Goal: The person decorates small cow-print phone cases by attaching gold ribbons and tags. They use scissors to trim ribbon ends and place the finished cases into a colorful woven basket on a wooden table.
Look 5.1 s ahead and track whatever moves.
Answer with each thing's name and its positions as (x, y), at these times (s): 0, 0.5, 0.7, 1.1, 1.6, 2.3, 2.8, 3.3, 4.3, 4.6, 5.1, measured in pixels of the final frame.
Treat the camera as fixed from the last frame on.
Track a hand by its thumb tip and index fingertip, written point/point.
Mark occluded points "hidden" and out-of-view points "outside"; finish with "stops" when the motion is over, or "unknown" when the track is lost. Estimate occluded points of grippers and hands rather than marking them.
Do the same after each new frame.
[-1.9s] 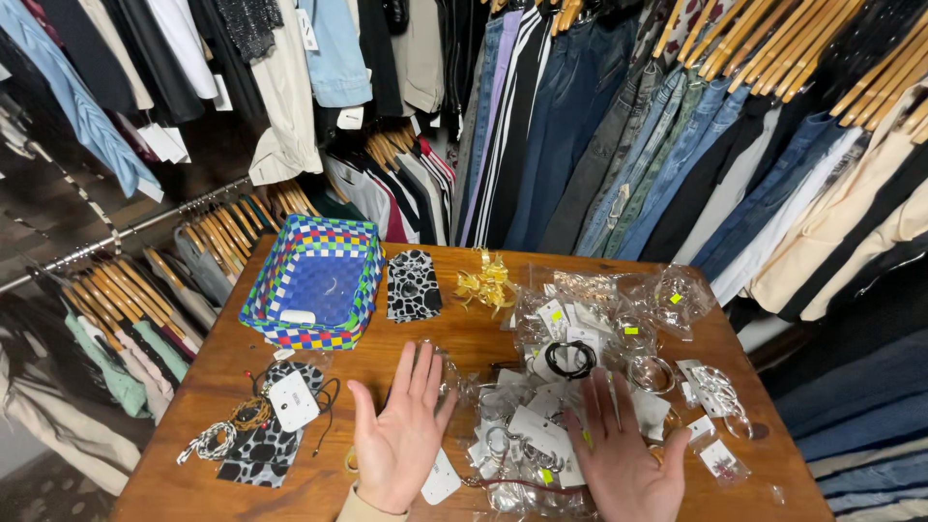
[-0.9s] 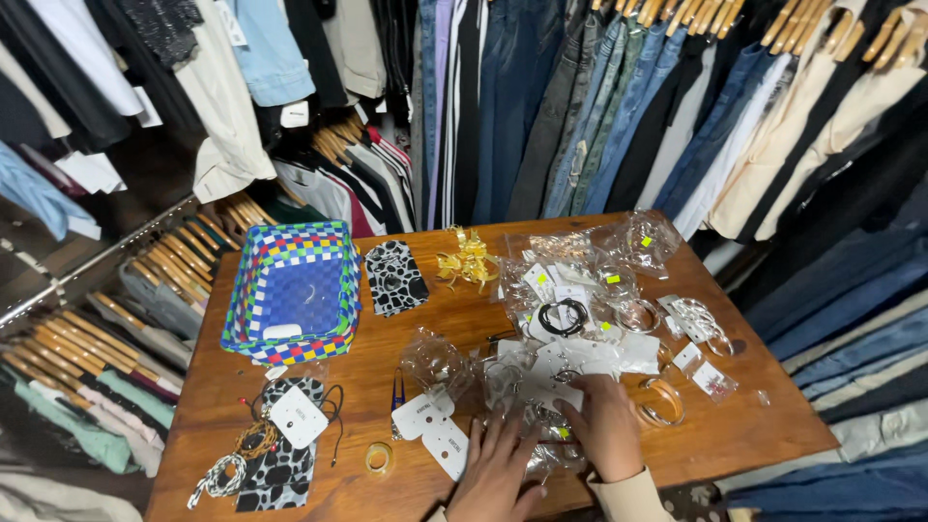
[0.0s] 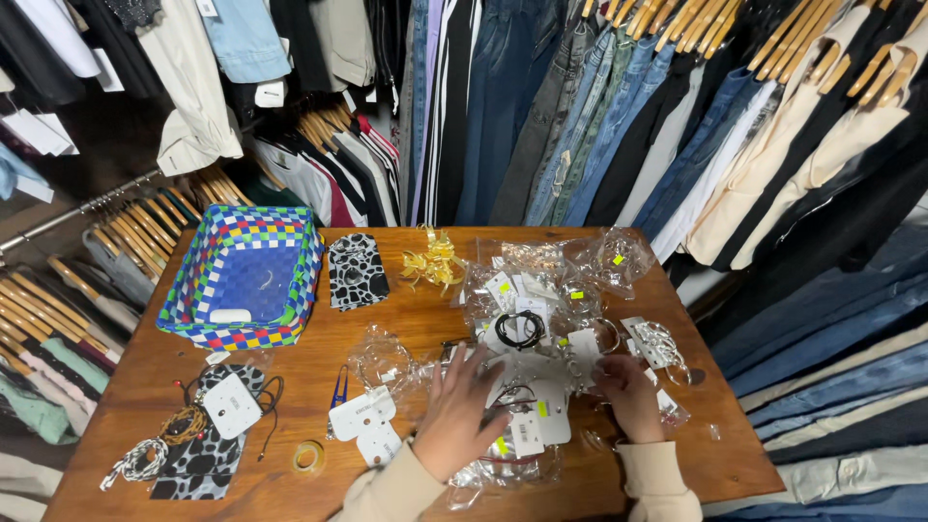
white card with silver hoop earrings: hidden hidden hidden (556, 268) (527, 324) (579, 338) (589, 348) (589, 328) (607, 330) (614, 337) (618, 343)
white card with gold earrings: hidden hidden hidden hidden hidden hidden hidden (537, 267) hidden hidden (534, 312)
white card with gold earrings: hidden hidden hidden (535, 321) (535, 321) (535, 321) (535, 321) (535, 321) (533, 329) (541, 265) (543, 274)
black cord bracelet: (519, 329) (520, 337) (525, 340) (525, 353) stops
left hand: (513, 417)/(507, 360) (521, 364)/(513, 349) (521, 361)/(516, 353) (527, 357)/(526, 348) (525, 330)/(517, 312) (523, 282)/(520, 264) (527, 283)/(515, 277) (534, 249)/(524, 244) (541, 323)/(526, 308) (536, 251)/(529, 254) (513, 266)/(520, 261)
right hand: (595, 374)/(601, 361) (588, 325)/(585, 312) (559, 318)/(547, 286) (570, 284)/(566, 269) (551, 328)/(547, 313) (595, 340)/(597, 326) (604, 346)/(605, 337) (609, 320)/(603, 327) (624, 317)/(618, 318) (632, 328)/(626, 318) (635, 333)/(629, 324)

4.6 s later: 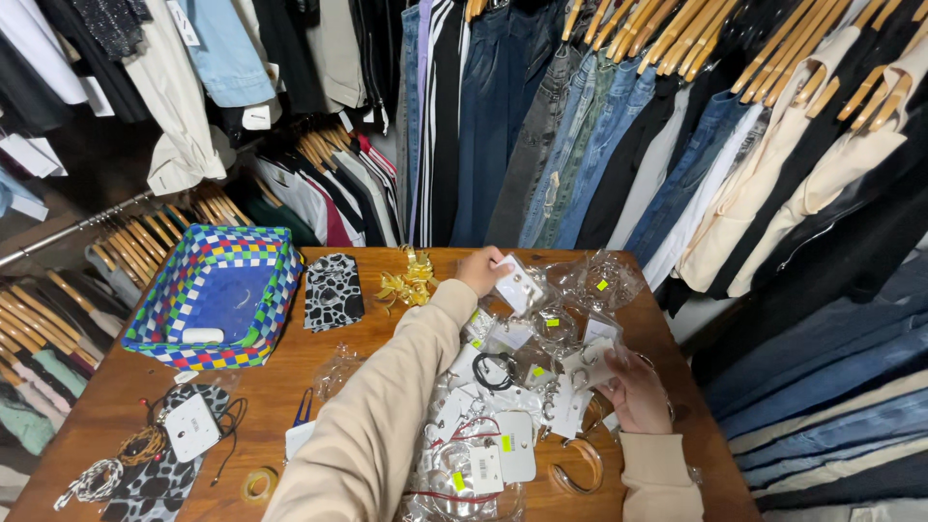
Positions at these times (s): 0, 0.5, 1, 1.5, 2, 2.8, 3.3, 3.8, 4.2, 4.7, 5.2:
cow-print gift bag: (334, 291) (334, 291) (334, 291) (334, 291) (334, 291) (334, 291) (334, 291) (360, 296) (339, 287) (374, 361) (407, 372)
white card with silver hoop earrings: (590, 364) (594, 369) (576, 363) (581, 363) (578, 354) (512, 329) (512, 340) (511, 354) stops
white card with gold earrings: hidden (513, 334) (513, 334) (513, 334) (513, 308) (463, 280) (477, 308) (494, 349) (467, 330) (408, 362) (415, 338)
left hand: (516, 272)/(508, 276) (495, 287)/(503, 282) (526, 340)/(506, 313) (519, 331)/(502, 299) (511, 312)/(503, 301) (458, 293)/(438, 260) (401, 277)/(402, 273) (337, 253)/(347, 243) (317, 254)/(331, 256) (379, 328)/(382, 332) (388, 327)/(390, 326)
right hand: (608, 356)/(604, 344) (611, 361)/(606, 351) (597, 352)/(596, 342) (599, 354)/(600, 341) (594, 347)/(599, 341) (506, 335)/(516, 309) (488, 320)/(491, 314) (501, 361)/(500, 354) (480, 344)/(486, 352) (419, 367)/(409, 339) (428, 340)/(419, 339)

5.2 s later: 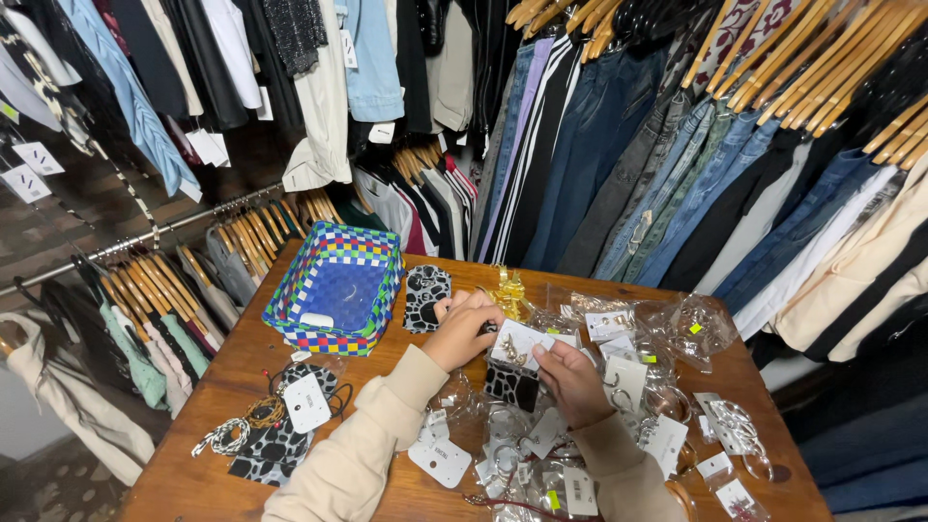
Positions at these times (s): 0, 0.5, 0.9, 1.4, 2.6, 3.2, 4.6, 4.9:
cow-print gift bag: (510, 380) (503, 357) (497, 367) (517, 360) (516, 354) (517, 357) (512, 373) (510, 367)
white card with gold earrings: (521, 348) (548, 376) hidden hidden (552, 351) (557, 358) (556, 346) (553, 344)
left hand: (495, 334)/(499, 333) (515, 329)/(512, 331) (516, 342)/(517, 340) (506, 418)/(525, 309) (513, 376)/(519, 326) (515, 373)/(520, 334) (519, 346)/(537, 326) (526, 348)/(523, 343)
right hand: (537, 351)/(525, 350) (545, 361)/(541, 368) (535, 383)/(528, 384) (535, 377)/(529, 374) (571, 363)/(573, 359) (569, 363)/(572, 371) (570, 354)/(570, 352) (569, 354)/(570, 349)

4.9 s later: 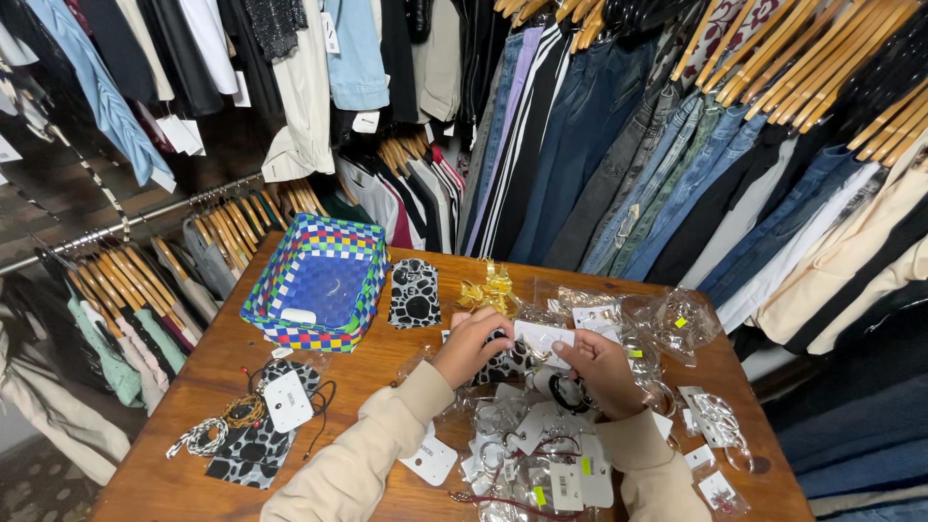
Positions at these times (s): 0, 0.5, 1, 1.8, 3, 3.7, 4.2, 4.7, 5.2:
cow-print gift bag: (499, 364) (491, 370) (494, 365) (497, 366) (500, 286) (509, 298) (502, 316) (521, 352) (526, 360)
left hand: (515, 345)/(512, 340) (523, 340)/(515, 334) (528, 341)/(520, 332) (521, 325)/(519, 331) (520, 335)/(518, 328) (530, 347)/(531, 347) (543, 354)/(545, 355) (520, 345)/(522, 335) (519, 337)/(526, 326)
right hand: (558, 350)/(559, 345) (571, 347)/(573, 341) (568, 352)/(567, 346) (567, 352)/(563, 342) (541, 349)/(542, 341) (539, 348)/(536, 346) (543, 346)/(541, 334) (546, 345)/(537, 330) (546, 334)/(540, 331)

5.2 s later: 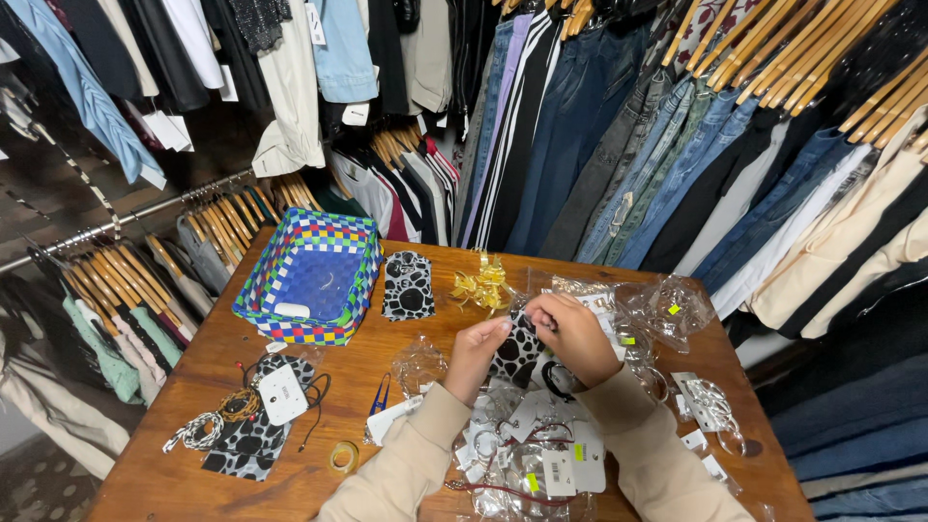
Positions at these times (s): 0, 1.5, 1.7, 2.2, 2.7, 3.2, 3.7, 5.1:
left hand: (510, 325)/(517, 314) (518, 355)/(506, 345) (519, 354)/(512, 343) (517, 342)/(510, 340) (512, 334)/(501, 342) (512, 334)/(496, 316) (512, 344)/(484, 304) (501, 335)/(489, 338)
right hand: (536, 322)/(530, 319) (537, 335)/(534, 333) (530, 346)/(531, 341) (521, 351)/(521, 333) (524, 335)/(519, 331) (530, 326)/(528, 331) (529, 331)/(529, 326) (525, 337)/(522, 333)

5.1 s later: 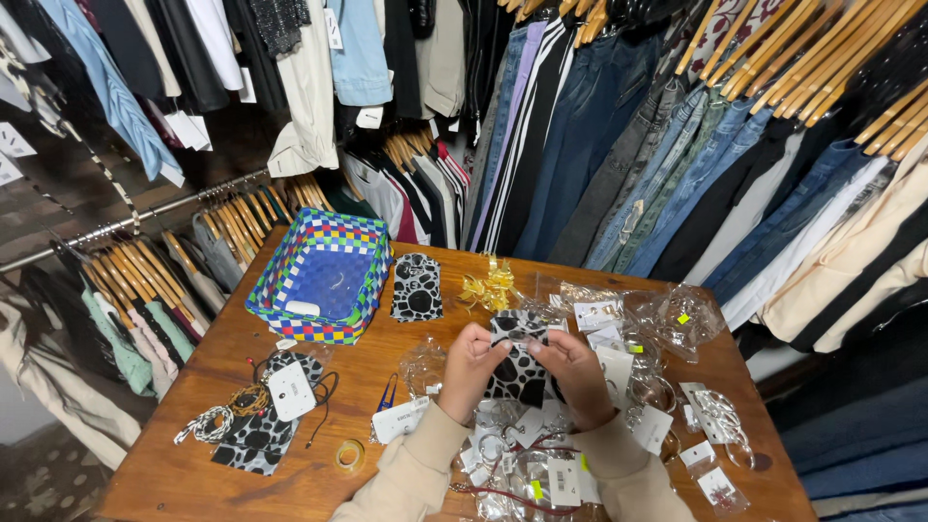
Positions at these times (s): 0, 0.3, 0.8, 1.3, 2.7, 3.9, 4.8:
cow-print gift bag: (522, 357) (513, 360) (512, 348) (481, 331) (460, 333) stops
small roll of yellowish tape: (349, 455) (349, 455) hidden hidden (361, 441) (478, 324) (476, 320)
left hand: (508, 339)/(496, 341) (490, 340)/(474, 326) (431, 416)/(456, 377) (421, 433)/(440, 386) (354, 460)/(355, 454) (467, 326)/(476, 319) (468, 325)/(478, 321)
right hand: (532, 341)/(529, 337) (533, 346)/(535, 343) (545, 333)/(549, 333) (489, 315)/(506, 315) (521, 414)/(511, 408) (483, 329)/(486, 313) (483, 325)/(486, 308)

